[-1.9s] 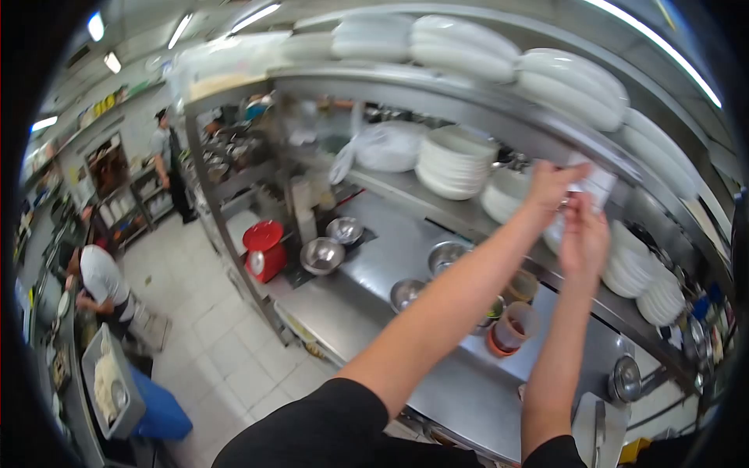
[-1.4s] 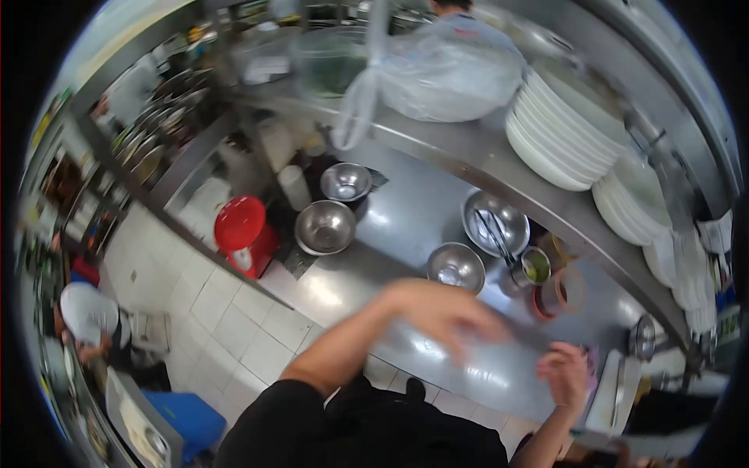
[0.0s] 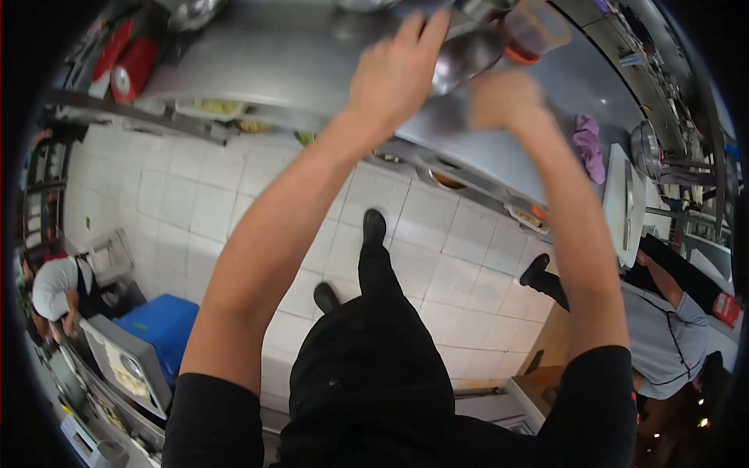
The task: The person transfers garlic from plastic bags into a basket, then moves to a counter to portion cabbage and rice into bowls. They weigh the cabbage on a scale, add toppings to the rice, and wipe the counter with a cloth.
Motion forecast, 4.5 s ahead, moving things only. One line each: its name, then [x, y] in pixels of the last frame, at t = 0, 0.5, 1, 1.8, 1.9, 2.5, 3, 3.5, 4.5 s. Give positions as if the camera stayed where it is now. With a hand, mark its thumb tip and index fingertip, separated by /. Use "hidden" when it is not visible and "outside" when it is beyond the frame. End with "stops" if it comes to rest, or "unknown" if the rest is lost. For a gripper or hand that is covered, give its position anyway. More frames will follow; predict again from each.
small steel bowl: [463, 58] [271, 253] [299, 194] [288, 174] [289, 174] [261, 223] [70, 150] [151, 300] [159, 304]
small steel bowl: hidden [323, 142] [310, 178] [302, 164] [303, 164] [273, 202] [94, 58] [108, 50] [102, 54]
handful of green vegetable slices: hidden hidden hidden [324, 137] [325, 138] [281, 204] [87, 70] [100, 60] [101, 58]
left hand: [423, 50]/[438, 19] [266, 266]/[259, 256] [302, 195]/[300, 187] [292, 174]/[293, 168] [291, 175]/[291, 168] [259, 215]/[262, 207] [67, 179]/[64, 168] [149, 312]/[146, 303] [157, 319]/[152, 307]
right hand: [487, 117]/[490, 103] [358, 198]/[359, 197] [334, 155]/[340, 150] [318, 132]/[320, 124] [324, 136]/[329, 129] [289, 177]/[287, 164] [90, 64]/[94, 58] [99, 55]/[105, 51] unknown

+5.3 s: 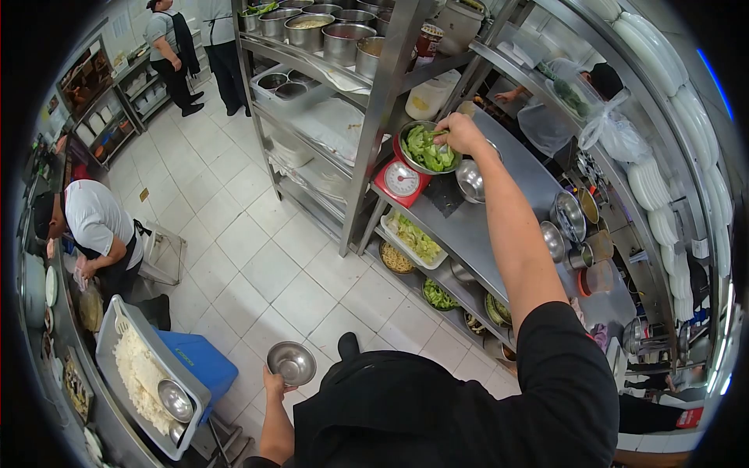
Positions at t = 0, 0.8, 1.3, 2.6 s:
small steel bowl: [290, 364] [292, 374] [293, 375] [345, 411]
left hand: [281, 376]/[271, 360] [281, 383]/[271, 366] [281, 385]/[271, 368] [335, 414]/[323, 403]
right hand: [438, 143]/[437, 132] [443, 129]/[444, 119] [445, 128]/[448, 118] [419, 307]/[418, 307]

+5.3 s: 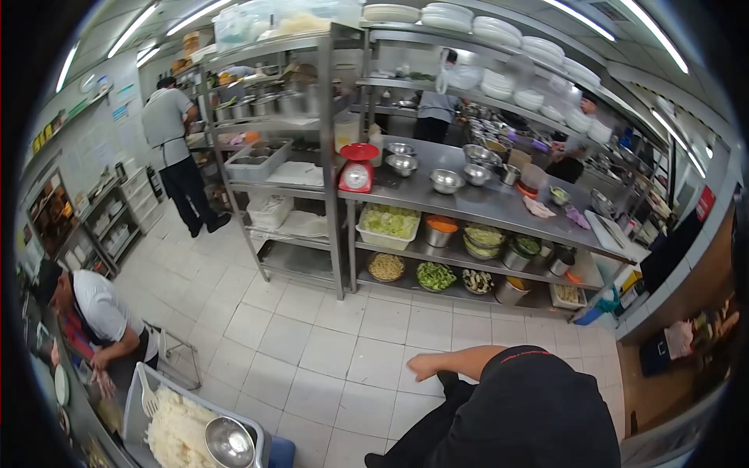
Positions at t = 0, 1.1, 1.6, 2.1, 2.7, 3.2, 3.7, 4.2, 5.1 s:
small steel bowl: hidden [415, 384] [516, 327] [523, 328] [506, 317] [490, 319] [535, 306] [571, 293] [575, 291]
left hand: [206, 462]/[200, 464] [434, 379]/[429, 377] [520, 320]/[520, 318] [526, 323]/[526, 321] [518, 315]/[515, 313] [505, 321]/[502, 320] [545, 303]/[543, 300] [573, 290]/[573, 289] [579, 278]/[577, 279]
right hand: [420, 381]/[418, 374] [555, 280]/[560, 271] [569, 264]/[571, 262] [544, 236]/[544, 233] [541, 255]/[541, 252] [557, 258]/[556, 255] [582, 262]/[583, 257] [582, 264]/[583, 260] [588, 276]/[585, 272]

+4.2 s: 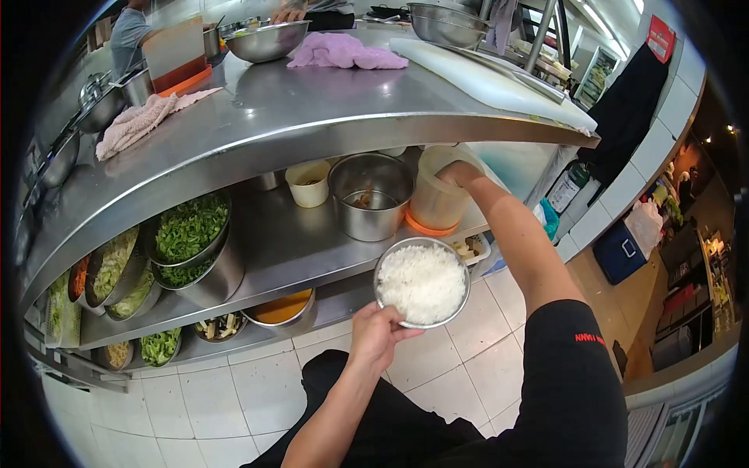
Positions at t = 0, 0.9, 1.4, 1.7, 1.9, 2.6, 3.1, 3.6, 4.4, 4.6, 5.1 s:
pale pink cloth: [143, 121] [143, 121] [143, 121] [143, 121] [143, 121] [123, 138] hidden [101, 151] stops
small steel bowl: [421, 282] [433, 238] hidden hidden hidden [54, 139] stops
small steel bowl: hidden hidden hidden hidden hidden [37, 207] hidden hidden [60, 345] [58, 324] [81, 328]
handful of shredded cabbage: hidden hidden hidden hidden hidden hidden hidden hidden [103, 270] [82, 284] [87, 335]
left hand: [401, 313]/[403, 304] [407, 268]/[406, 265] unknown
right hand: [432, 183]/[435, 169] [456, 221]/[445, 210] unknown

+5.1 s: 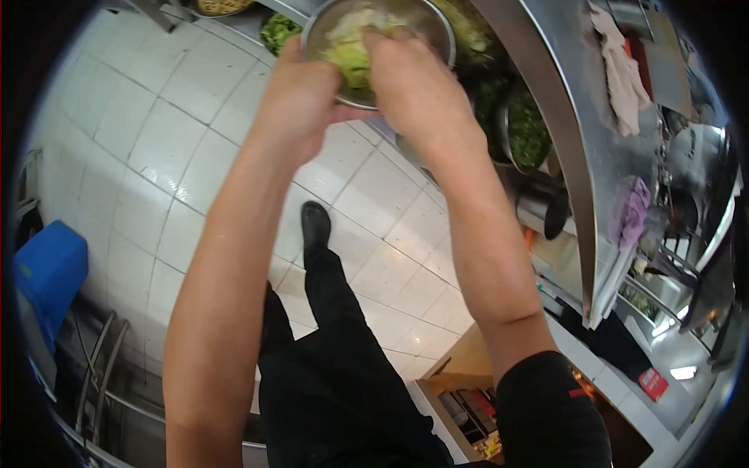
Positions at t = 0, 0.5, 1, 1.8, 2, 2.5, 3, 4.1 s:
small steel bowl: [655, 139] [655, 139] [655, 139] [655, 139] [655, 139] [655, 139] [616, 128] hidden
small steel bowl: [378, 49] [436, 125] [468, 128] hidden hidden hidden hidden hidden
handful of shredded cabbage: [355, 47] [423, 119] [456, 120] hidden hidden hidden hidden hidden
handful of chopped greens: hidden [523, 119] [551, 59] hidden hidden hidden hidden hidden
left hand: [348, 75]/[341, 36] [412, 136]/[410, 98] [456, 139]/[446, 96] unknown
right hand: [384, 69]/[375, 50] [526, 127]/[544, 112] [557, 155]/[569, 139] unknown

